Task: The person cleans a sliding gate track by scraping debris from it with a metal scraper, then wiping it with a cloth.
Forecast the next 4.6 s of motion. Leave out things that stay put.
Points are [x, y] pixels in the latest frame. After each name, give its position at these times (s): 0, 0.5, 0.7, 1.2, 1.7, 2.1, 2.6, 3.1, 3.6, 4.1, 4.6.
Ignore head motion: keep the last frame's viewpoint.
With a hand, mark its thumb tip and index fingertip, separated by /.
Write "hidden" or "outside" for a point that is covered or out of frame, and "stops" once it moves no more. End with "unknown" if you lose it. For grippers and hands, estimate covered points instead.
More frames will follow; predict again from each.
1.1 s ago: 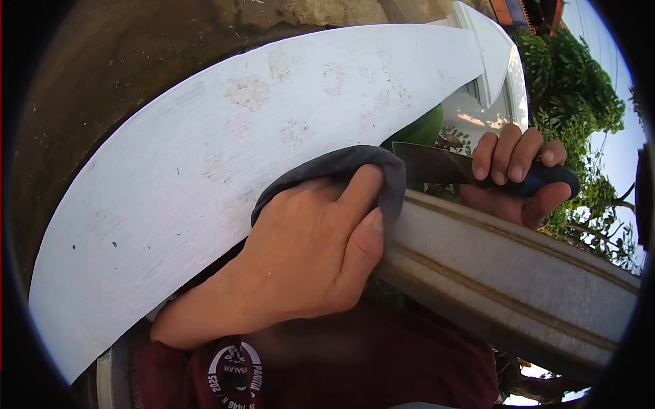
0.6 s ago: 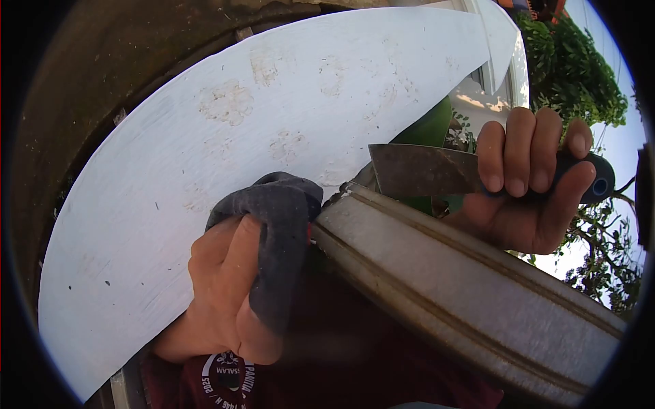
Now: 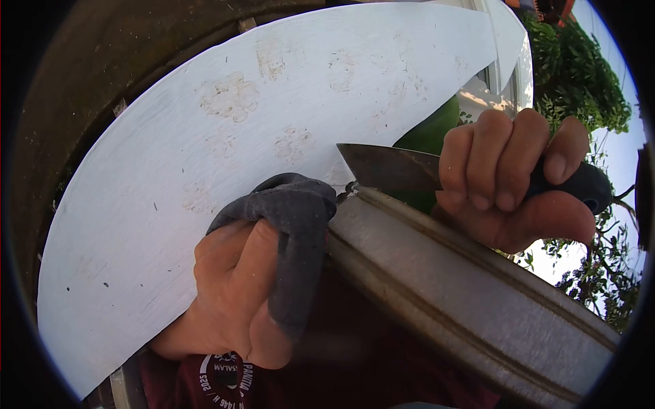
metal scraper with blue-black handle: [466, 177] [459, 174] [455, 163] [434, 124] [423, 112] [413, 105] [412, 100] [412, 98] [419, 109] [417, 112] [422, 111]
dark gray cloth: [293, 217] [286, 220] [290, 215] [297, 192] [320, 166] [319, 161] [319, 161] [313, 158] [319, 159] stops
left hand: [280, 270]/[291, 200] [277, 274]/[282, 202] [280, 268]/[283, 199] [311, 248]/[312, 192] [309, 195]/[323, 183] [310, 209]/[321, 193] [312, 196]/[319, 185] [308, 193]/[314, 187] [314, 202]/[326, 186] [317, 186]/[315, 191] [310, 195]/[323, 182]
right hand: [585, 245]/[557, 180] [587, 204]/[553, 166] [578, 175]/[541, 154] [541, 71]/[499, 76] [514, 28]/[483, 20] [495, 33]/[469, 31] [494, 23]/[460, 19] [497, 21]/[463, 17] [506, 63]/[478, 59] [500, 58]/[473, 64] [512, 60]/[479, 46]

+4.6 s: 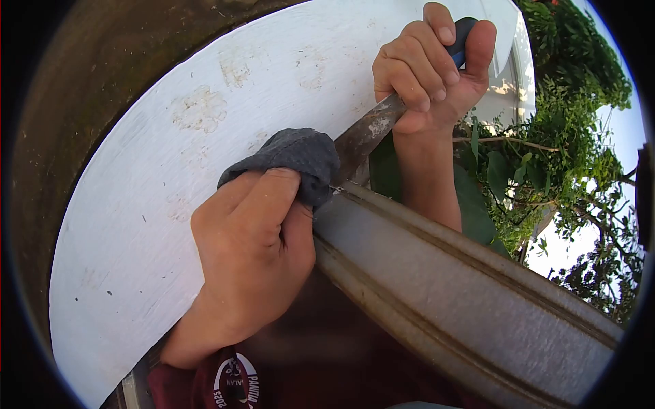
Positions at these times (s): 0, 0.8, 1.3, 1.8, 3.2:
metal scraper with blue-black handle: [403, 100] [409, 127] [407, 129] [411, 131] [459, 138]
dark gray cloth: [297, 156] [309, 153] [314, 154] [320, 155] [335, 188]
left hand: [293, 196]/[301, 183] [304, 183]/[297, 188] [302, 189]/[302, 196] [307, 189]/[311, 192] [375, 252]/[342, 192]
right hand: [496, 34]/[454, 23] [496, 91]/[467, 95] [491, 95]/[461, 102] [496, 100]/[464, 105] [545, 138]/[522, 133]

